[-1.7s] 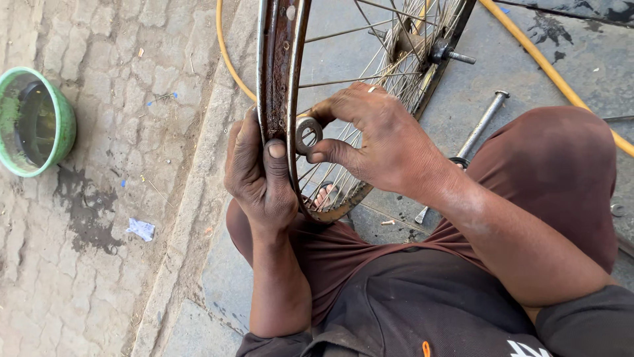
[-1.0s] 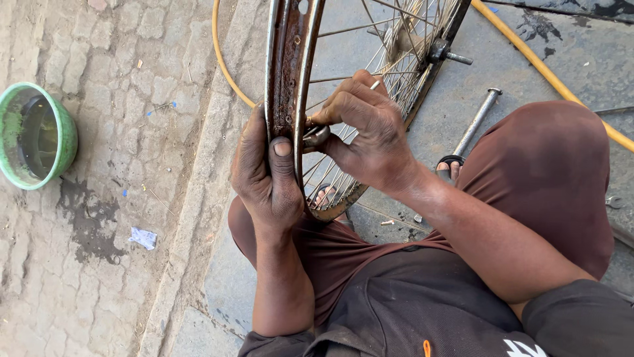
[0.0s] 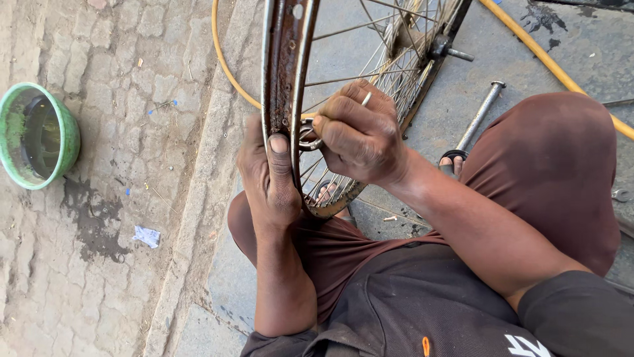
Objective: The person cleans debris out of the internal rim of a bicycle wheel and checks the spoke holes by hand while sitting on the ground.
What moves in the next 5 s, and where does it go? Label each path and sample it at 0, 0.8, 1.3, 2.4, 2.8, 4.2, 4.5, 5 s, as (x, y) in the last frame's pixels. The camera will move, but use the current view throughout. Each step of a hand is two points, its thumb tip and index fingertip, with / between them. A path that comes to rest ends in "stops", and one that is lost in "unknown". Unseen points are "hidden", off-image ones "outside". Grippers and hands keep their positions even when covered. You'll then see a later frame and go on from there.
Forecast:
rusty spoked bicycle wheel: (355, 61) (338, 126) (344, 120) (346, 141) (350, 142) (350, 55) (361, 42) (386, 37)
ring-shaped metal spoke wrench: (310, 136) hidden hidden hidden hidden (362, 133) (343, 113) (322, 122)
left hand: (278, 136)/(294, 124) (318, 107)/(331, 114) (318, 106)/(325, 100) (331, 106)/(345, 88) (332, 111)/(341, 92) (302, 116)/(294, 100) (292, 126)/(288, 99) (291, 129)/(280, 103)
right hand: (316, 124)/(319, 127) (353, 109)/(346, 92) (376, 95)/(380, 86) (368, 98)/(371, 82) (366, 97)/(371, 82) (348, 154)/(373, 131) (329, 127)/(349, 106) (320, 141)/(319, 113)

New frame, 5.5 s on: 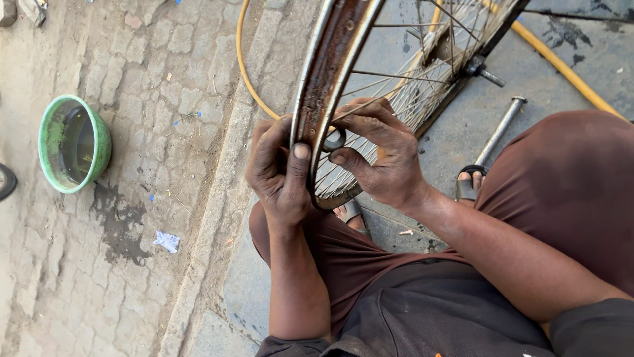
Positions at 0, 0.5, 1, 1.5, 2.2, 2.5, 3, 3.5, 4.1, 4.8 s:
rusty spoked bicycle wheel: (396, 69) (390, 78) (389, 78) (384, 82) (390, 85) (386, 87) (383, 88) (375, 81) (371, 85) (354, 80)
ring-shaped metal spoke wrench: (333, 138) (332, 137) (344, 135) (352, 123) (340, 135) (335, 134) (333, 139) (324, 136) (326, 132) (332, 123)
left hand: (303, 144)/(294, 118) (300, 147)/(292, 123) (306, 149)/(297, 121) (307, 147)/(298, 123) (306, 147)/(298, 121) (301, 146)/(290, 118) (302, 148)/(293, 123) (297, 146)/(286, 121) (304, 145)/(287, 116) (280, 153)/(295, 112)
right hand: (328, 159)/(333, 120) (327, 164)/(328, 114) (332, 158)/(350, 119) (336, 155)/(365, 122) (334, 163)/(346, 121) (341, 153)/(324, 111) (339, 164)/(322, 121) (320, 159)/(319, 117) (314, 138)/(320, 115) (326, 154)/(327, 104)

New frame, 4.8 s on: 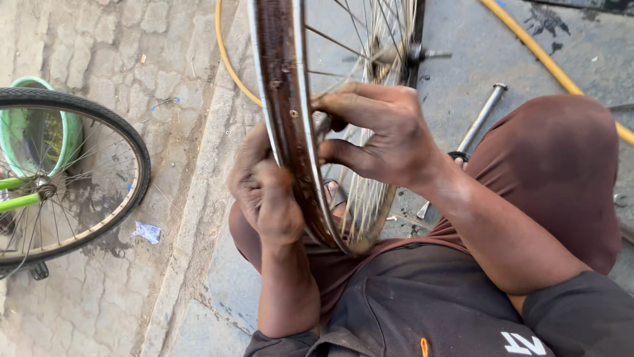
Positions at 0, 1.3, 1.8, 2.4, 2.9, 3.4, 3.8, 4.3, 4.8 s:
rusty spoked bicycle wheel: (342, 79) (333, 108) (321, 112) (333, 118) (309, 126) (312, 120) (328, 107) (335, 63) (354, 65)
ring-shaped metal spoke wrench: (321, 126) hidden hidden (328, 161) (308, 167) (320, 153) (329, 143) (340, 131) (305, 131)
left hand: (267, 161)/(281, 114) (323, 164)/(346, 121) (314, 145)/(338, 131) (316, 170)/(339, 144) (289, 170)/(319, 146) (308, 160)/(316, 146) (281, 178)/(333, 140) (299, 153)/(288, 118) (248, 147)/(230, 117)
right hand: (316, 159)/(314, 105) (333, 157)/(357, 124) (320, 173)/(332, 143) (317, 185)/(333, 157) (323, 203)/(316, 186) (318, 198)/(304, 171) (348, 157)/(353, 133) (347, 128)/(337, 109) (305, 155)/(289, 115)

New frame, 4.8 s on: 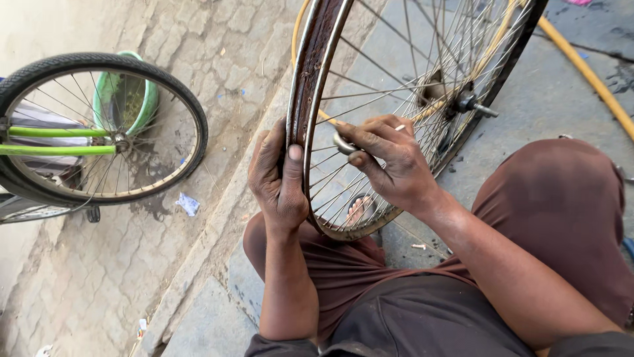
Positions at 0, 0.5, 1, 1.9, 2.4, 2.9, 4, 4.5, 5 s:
rusty spoked bicycle wheel: (401, 94) (392, 95) (367, 146) (384, 143) (382, 129) (385, 134) (382, 92) (385, 93) (384, 86)
ring-shaped metal spoke wrench: (346, 142) (327, 145) hidden hidden hidden hidden (375, 161) hidden hidden
left hand: (296, 146)/(286, 118) (300, 148)/(293, 124) (359, 142)/(345, 117) (366, 147)/(356, 117) (350, 150)/(346, 124) (359, 154)/(354, 128) (322, 150)/(328, 131) (349, 160)/(333, 122) (354, 154)/(342, 127)
right hand: (341, 163)/(335, 126) (329, 170)/(330, 132) (356, 147)/(369, 135) (365, 146)/(390, 133) (384, 152)/(375, 132) (391, 149)/(394, 142) (367, 174)/(379, 151) (375, 142)/(388, 121) (400, 135)/(409, 115)

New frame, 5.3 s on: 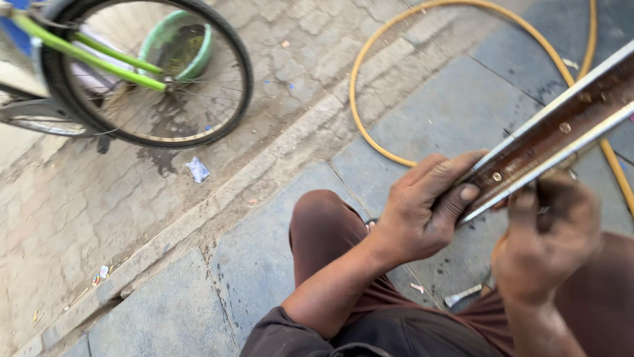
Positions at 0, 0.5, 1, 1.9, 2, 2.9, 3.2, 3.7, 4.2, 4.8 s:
rusty spoked bicycle wheel: (545, 154) (515, 181) (505, 182) (527, 169) (522, 167) (513, 170) (497, 174) (526, 170) (519, 169) (521, 167)
left hand: (475, 187)/(479, 158) (471, 198)/(472, 169) (464, 202)/(465, 171) (449, 208)/(454, 177) (454, 206)/(460, 174) (450, 197)/(453, 170) (454, 196)/(457, 170) (454, 199)/(459, 174) (459, 195)/(463, 167) (451, 194)/(457, 165)
right hand: (522, 187)/(537, 182) (492, 196)/(504, 201) (484, 204)/(481, 196) (485, 209)/(483, 201) (483, 212)/(484, 194) (462, 207)/(474, 179) (485, 199)/(485, 187) (486, 204)/(477, 193) (473, 189)/(474, 200) (472, 224)/(471, 187)

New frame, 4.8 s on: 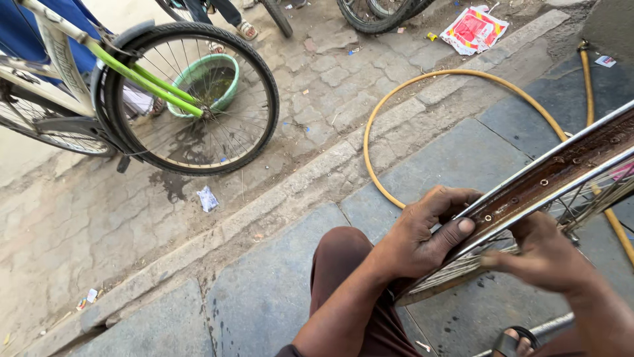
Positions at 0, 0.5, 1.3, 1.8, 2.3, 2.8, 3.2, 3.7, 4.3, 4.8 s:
rusty spoked bicycle wheel: (540, 203) (548, 202) (536, 203) (528, 203) (532, 210) (519, 213) (526, 210) (547, 170) (540, 173) (531, 183)
ring-shaped metal spoke wrench: hidden hidden hidden hidden hidden hidden hidden hidden (490, 213) (471, 208)
left hand: (473, 223)/(479, 197) (474, 224)/(479, 195) (481, 221)/(480, 191) (476, 224)/(475, 194) (477, 228)/(478, 199) (489, 226)/(486, 197) (478, 225)/(477, 202) (455, 200)/(466, 183) (450, 184)/(453, 159) (433, 180)/(433, 156)
right hand: (482, 260)/(481, 225) (467, 239)/(473, 220) (490, 223)/(490, 206) (479, 238)/(476, 227) (488, 234)/(470, 224) (486, 234)/(486, 215) (490, 238)/(478, 230) (467, 228)/(495, 195) (469, 221)/(488, 214) (456, 226)/(482, 197)

